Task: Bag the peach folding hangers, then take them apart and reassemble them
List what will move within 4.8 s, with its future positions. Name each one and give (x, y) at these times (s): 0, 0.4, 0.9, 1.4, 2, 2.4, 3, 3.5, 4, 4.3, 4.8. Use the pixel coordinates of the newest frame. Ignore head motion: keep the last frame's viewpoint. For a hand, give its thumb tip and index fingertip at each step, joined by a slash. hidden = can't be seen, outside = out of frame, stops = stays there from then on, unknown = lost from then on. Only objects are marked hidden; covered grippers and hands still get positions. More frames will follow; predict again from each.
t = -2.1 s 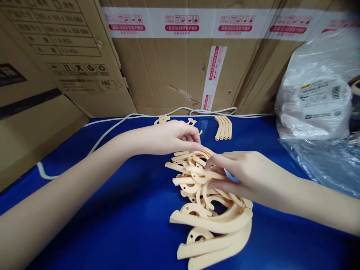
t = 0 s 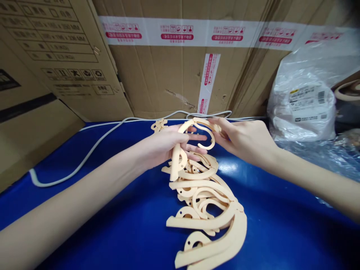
peach folding hanger: (194, 124) (195, 118) (192, 126) (199, 127) (206, 127) (207, 113) (203, 102) (235, 132) (216, 106) (207, 112) (238, 113)
peach hanger arm: hidden hidden hidden (239, 134) (226, 131) (226, 134) stops
peach hanger hook: hidden hidden hidden hidden hidden hidden (192, 127) (191, 129) (188, 129) (187, 130) (184, 130)
small peach hanger clip: hidden hidden hidden hidden hidden hidden hidden hidden (197, 131) (193, 127) (162, 125)
left hand: (194, 147)/(202, 132) (188, 142)/(205, 130) (200, 144)/(204, 140) (208, 129)/(211, 124) (213, 129)/(219, 126) (224, 79)/(215, 112) (194, 99)/(186, 120) (196, 123)/(191, 125) (202, 114)/(202, 119) (201, 108)/(199, 119) (166, 110)/(164, 117)
right hand: (213, 131)/(211, 123) (217, 128)/(215, 119) (213, 133)/(208, 134) (231, 124)/(230, 126) (227, 129)/(223, 123) (224, 101)/(214, 120) (213, 109)/(213, 111) (224, 103)/(220, 104) (222, 108)/(221, 103) (210, 117)/(211, 122) (233, 108)/(232, 115)

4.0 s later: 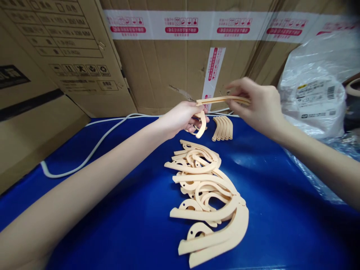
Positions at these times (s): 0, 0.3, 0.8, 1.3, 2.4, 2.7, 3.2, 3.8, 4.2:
peach folding hanger: (220, 100) (211, 106) (242, 109) (238, 127) hidden hidden hidden hidden hidden
peach folding hanger: (201, 149) (201, 149) (201, 149) (201, 149) (207, 147) (218, 130) (241, 117) (270, 88) (196, 116)
small peach hanger clip: (201, 125) (197, 121) (165, 120) (164, 129) hidden hidden hidden hidden hidden
small peach hanger clip: hidden hidden hidden hidden hidden (191, 117) (184, 105) hidden hidden
left hand: (206, 109)/(207, 114) (205, 102)/(203, 113) (169, 105)/(168, 111) (171, 117)/(169, 115) (188, 136)/(187, 135) (192, 97)/(193, 106) (185, 95)/(182, 105) (189, 101)/(194, 121) (199, 137)/(201, 128)
right hand: (226, 102)/(226, 97) (214, 111)/(215, 117) (237, 103)/(236, 110) (241, 130)/(238, 130) (193, 138)/(193, 129) (205, 105)/(201, 89) (219, 92)/(216, 102) (276, 55)/(265, 52) (224, 120)/(231, 115)

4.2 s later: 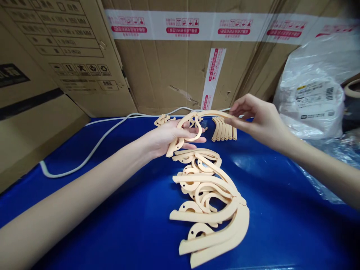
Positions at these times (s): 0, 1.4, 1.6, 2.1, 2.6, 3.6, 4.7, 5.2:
peach folding hanger: (197, 116) (180, 128) (192, 133) (220, 98) (258, 133) (206, 117) (237, 127) hidden
peach hanger hook: hidden hidden hidden (190, 112) (194, 104) hidden (184, 128) (184, 128)
small peach hanger clip: hidden hidden hidden hidden hidden (184, 140) (149, 129) hidden
left hand: (201, 137)/(202, 128) (188, 107)/(192, 124) (200, 114)/(194, 122) (200, 89)/(193, 111) (192, 109)/(191, 118) (206, 108)/(204, 124) (189, 156)/(182, 148) (184, 150)/(180, 150)
right hand: (225, 120)/(232, 115) (231, 121)/(229, 120) (215, 118)/(218, 122) (220, 99)/(219, 93) (231, 108)/(231, 120) (214, 124)/(217, 124) (243, 132)/(234, 132) (212, 146)/(207, 143)

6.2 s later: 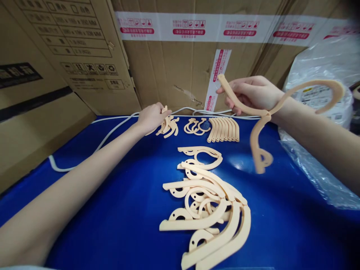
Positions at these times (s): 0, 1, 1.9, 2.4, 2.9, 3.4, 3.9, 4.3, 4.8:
peach folding hanger: (265, 115) (200, 115) (195, 129) (185, 119) (210, 87) (243, 122) (217, 91) (205, 108) (229, 104)
peach hanger arm: hidden (228, 140) (212, 129) stops
peach hanger hook: hidden hidden hidden hidden (188, 109) (200, 108) hidden hidden hidden
small peach hanger clip: hidden hidden hidden hidden hidden hidden (199, 121) (192, 124) (163, 121)
left hand: (170, 110)/(164, 111) (198, 130)/(205, 129) (196, 132)/(194, 130) (196, 89)/(189, 109) (195, 85)/(192, 98) (199, 110)/(197, 117) (201, 100)/(204, 112) (198, 103)/(198, 113) (168, 110)/(165, 118)
right hand: (228, 89)/(220, 95) (213, 118)/(212, 125) (213, 116)/(216, 119) (205, 93)/(200, 113) (210, 90)/(208, 87) (217, 95)/(213, 106) (229, 86)/(237, 79) (206, 112)/(208, 114) (226, 100)/(226, 106)

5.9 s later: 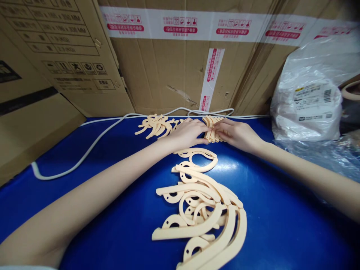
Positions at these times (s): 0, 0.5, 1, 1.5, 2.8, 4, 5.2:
peach folding hanger: (208, 180) (208, 180) (208, 180) (207, 181) (230, 137) (250, 137) (246, 139)
small peach hanger clip: hidden hidden hidden hidden (176, 125) (142, 128) hidden
left hand: (209, 142)/(212, 132) (211, 147)/(210, 127) (209, 145)/(209, 126) (194, 158)/(188, 156) (182, 96)/(176, 111) (148, 127)/(142, 124) (170, 120)/(168, 123)
right hand: (218, 133)/(212, 133) (230, 131)/(231, 128) (223, 130)/(222, 125) (195, 181)/(201, 177) (197, 107)/(202, 114) (218, 113)/(213, 121) (215, 115)/(211, 123)

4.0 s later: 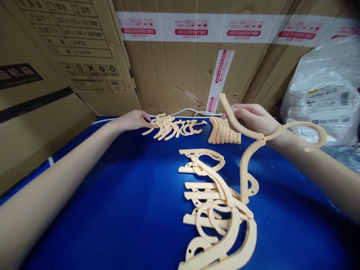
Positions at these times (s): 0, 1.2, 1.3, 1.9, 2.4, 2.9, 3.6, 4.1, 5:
peach folding hanger: (260, 139) (256, 141) stops
small peach hanger clip: (151, 127) hidden hidden (151, 153) (151, 153) (151, 153) (147, 147) (131, 139) hidden
left hand: (156, 127)/(151, 124) (179, 120)/(176, 123) (178, 114)/(177, 116) (176, 114)/(176, 114) (171, 129)/(179, 136) (171, 133)/(180, 135) (155, 151)/(138, 158) (137, 144)/(123, 153) (180, 129)/(161, 114)

